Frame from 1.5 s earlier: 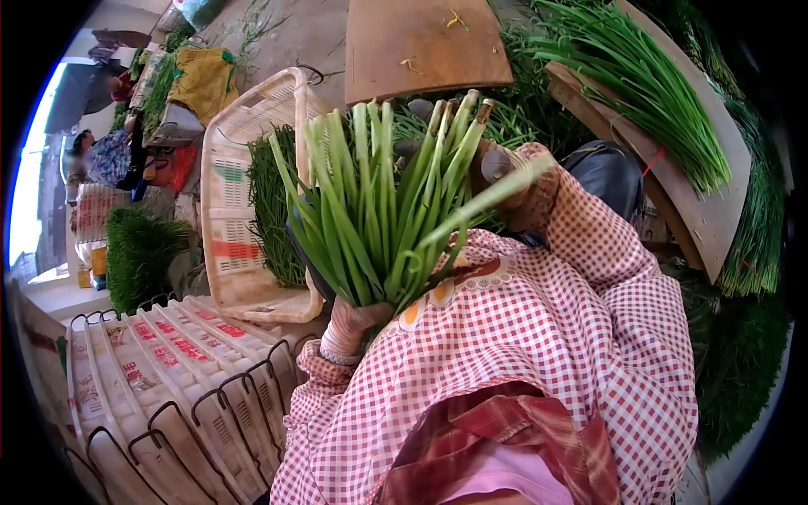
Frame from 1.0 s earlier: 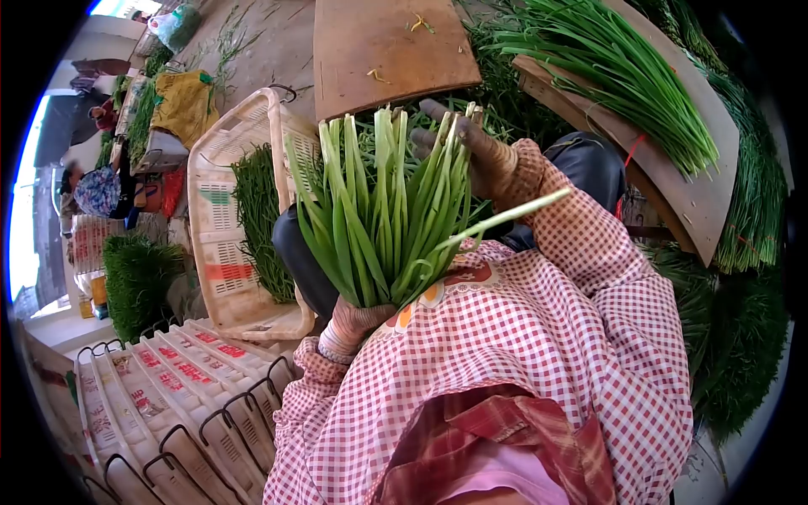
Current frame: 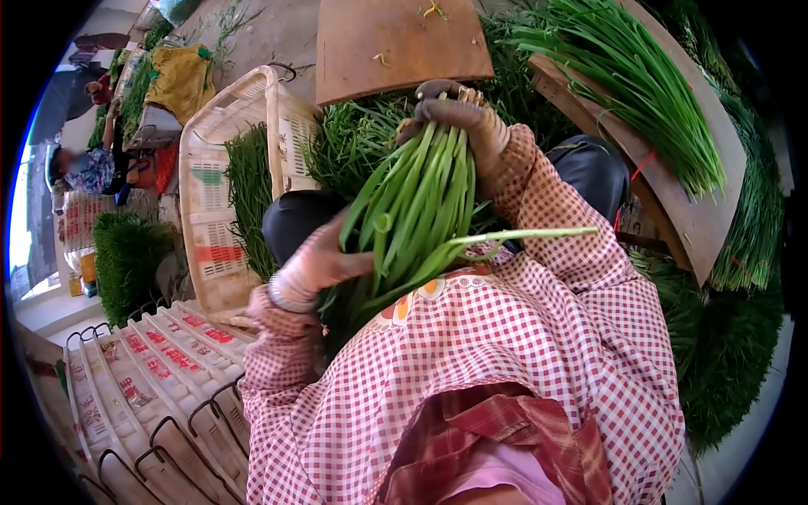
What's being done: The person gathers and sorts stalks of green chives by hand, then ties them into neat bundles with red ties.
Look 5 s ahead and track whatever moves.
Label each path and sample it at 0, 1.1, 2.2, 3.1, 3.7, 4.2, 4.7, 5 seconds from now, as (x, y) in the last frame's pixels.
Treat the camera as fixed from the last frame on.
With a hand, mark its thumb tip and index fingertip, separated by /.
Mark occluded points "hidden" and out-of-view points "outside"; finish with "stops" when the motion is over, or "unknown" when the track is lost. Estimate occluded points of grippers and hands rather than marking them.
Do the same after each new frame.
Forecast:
handful of green chives: (410, 215) (416, 213) outside (293, 78) outside (380, 65) outside outside
left hand: (375, 251)/(373, 205) (390, 147)/(386, 135) (342, 235)/(348, 218) (339, 108)/(368, 91) outside (394, 86)/(419, 62) outside outside
right hand: (432, 111)/(418, 97) (446, 103)/(428, 101) unknown

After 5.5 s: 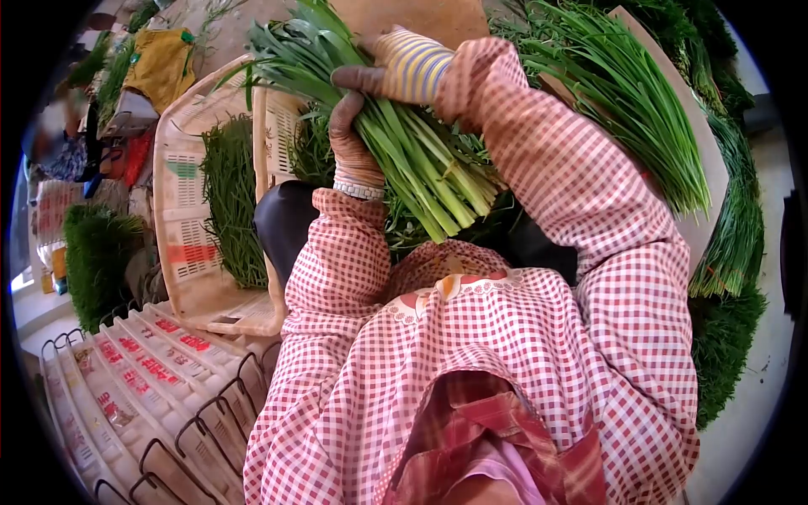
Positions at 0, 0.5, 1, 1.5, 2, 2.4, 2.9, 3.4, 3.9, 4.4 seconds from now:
handful of green chives: (372, 114) (334, 143) (282, 169) (263, 163) (296, 72) outside (373, 61) (363, 58) (373, 93) (389, 74)
left hand: (346, 94)/(365, 66) (306, 125)/(326, 85) (244, 166)/(246, 102) (243, 152)/(258, 123) (348, 96)/(352, 72) (360, 19)/(386, 1) (448, 107)/(451, 108) (418, 113)/(456, 103) (381, 120)/(433, 96) (439, 104)/(449, 95)
right hand: (341, 71)/(364, 42) (448, 219)/(428, 204) (514, 183)/(501, 158) (527, 248)/(511, 208) (429, 194)/(442, 97) (427, 89)/(431, 54) (454, 117)/(473, 113) (436, 125)/(441, 124) (445, 173)/(412, 192) (465, 172)/(488, 108)

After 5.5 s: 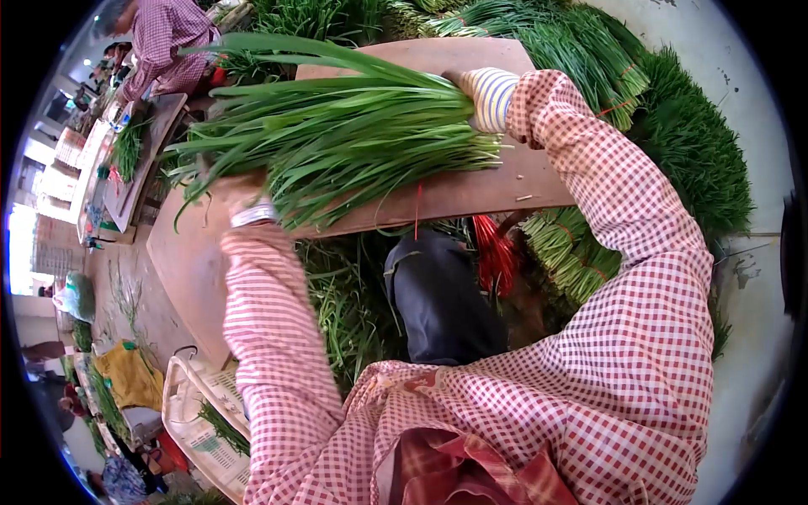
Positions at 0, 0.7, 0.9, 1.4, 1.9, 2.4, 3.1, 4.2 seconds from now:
large bundle of green chives: (366, 162) (372, 132) (388, 136) (381, 132) (379, 138) (379, 136) (375, 139) (363, 143)
left hand: (245, 141)/(233, 131) (439, 162)/(454, 89) (439, 160)/(450, 91) (441, 159)/(447, 86) (453, 148)/(443, 93) (450, 153)/(441, 96) (450, 149)/(440, 97) (429, 160)/(419, 95)
right hand: (468, 124)/(442, 88) (477, 139)/(463, 103) (500, 143)/(497, 104) (531, 118)/(505, 109) (493, 99)/(494, 97) (532, 142)/(529, 126) (495, 153)/(498, 152) (451, 147)/(436, 89)

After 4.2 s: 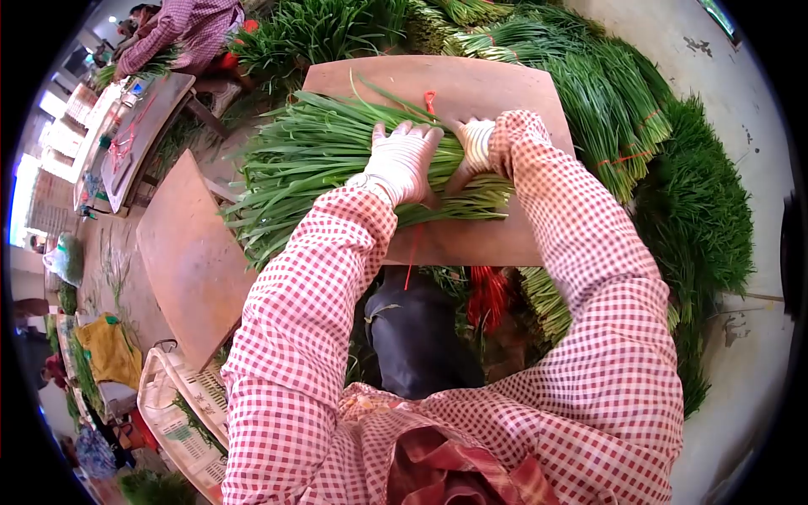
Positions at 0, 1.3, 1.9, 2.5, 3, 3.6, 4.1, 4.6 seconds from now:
large bundle of green chives: (366, 167) (377, 181) (361, 178) (367, 184) (377, 186) (368, 179) (357, 183) (350, 184)
red tie: (413, 252) (413, 252) (418, 258) (413, 252) (424, 235) (441, 181) (437, 181) (432, 183)
left hand: (433, 204)/(433, 127) (427, 199)/(429, 140) (427, 198)/(420, 145) (429, 198)/(426, 152) (427, 193)/(422, 137) (431, 201)/(423, 141) stops
right hand: (459, 195)/(453, 122) (455, 196)/(446, 148) (420, 103)/(438, 107) (425, 140)/(433, 134) (422, 257)/(420, 251) (438, 157)/(437, 149) (426, 165)/(447, 124) (421, 153)/(433, 145)

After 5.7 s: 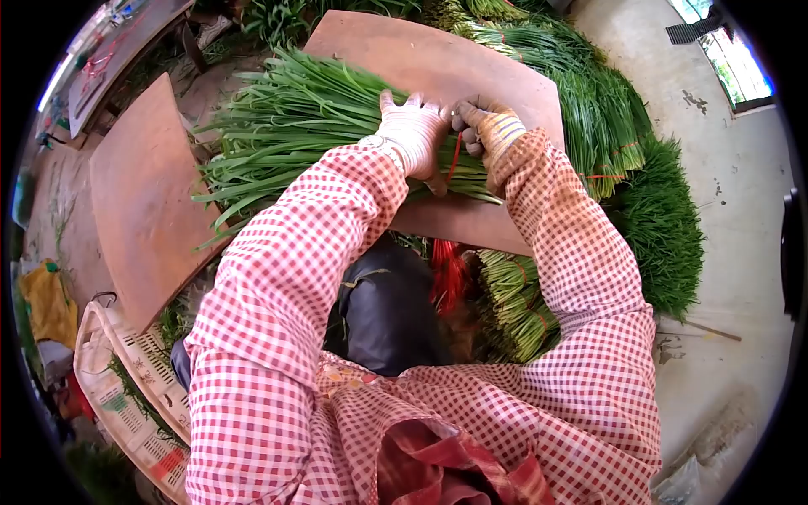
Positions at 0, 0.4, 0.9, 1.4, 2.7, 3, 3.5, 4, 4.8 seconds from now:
large bundle of green chives: (360, 136) (366, 141) (377, 142) (408, 151) (485, 106) (394, 82) (391, 145) (383, 152) (390, 163)
red tie: (456, 154) (451, 165) (472, 156) (464, 194) hidden hidden (464, 165) (462, 167) (510, 201)
left hand: (439, 187)/(446, 111) (432, 189)/(445, 112) (451, 185)/(462, 103) (435, 204)/(462, 136) (463, 152)/(448, 130) (358, 111)/(404, 92) (431, 78)/outside (443, 200)/(462, 124) (452, 214)/(478, 144)
right hand: (455, 102)/(452, 109) (444, 221)/(441, 225) (534, 119)/(518, 122) (468, 169)/(485, 119) (480, 209)/(501, 135) (495, 186)/(500, 129) (474, 171)/(503, 113) (487, 204)/(491, 128) (511, 207)/(495, 216)

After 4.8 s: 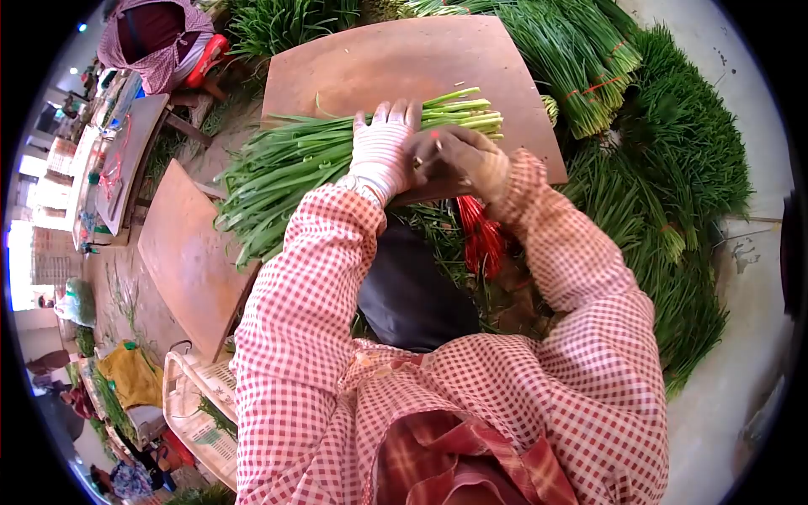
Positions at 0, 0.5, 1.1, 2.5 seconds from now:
large bundle of green chives: (347, 154) (387, 146) (530, 212) (577, 205)
red tie: (434, 136) (423, 162) (526, 244) (576, 213)
left hand: (420, 173)/(412, 104) (422, 167)/(417, 102) (537, 264)/(553, 190) (480, 184)/(510, 145)
right hand: (433, 140)/(425, 155) (421, 204)/(417, 213) (479, 287)/(501, 218) (496, 274)/(506, 274)

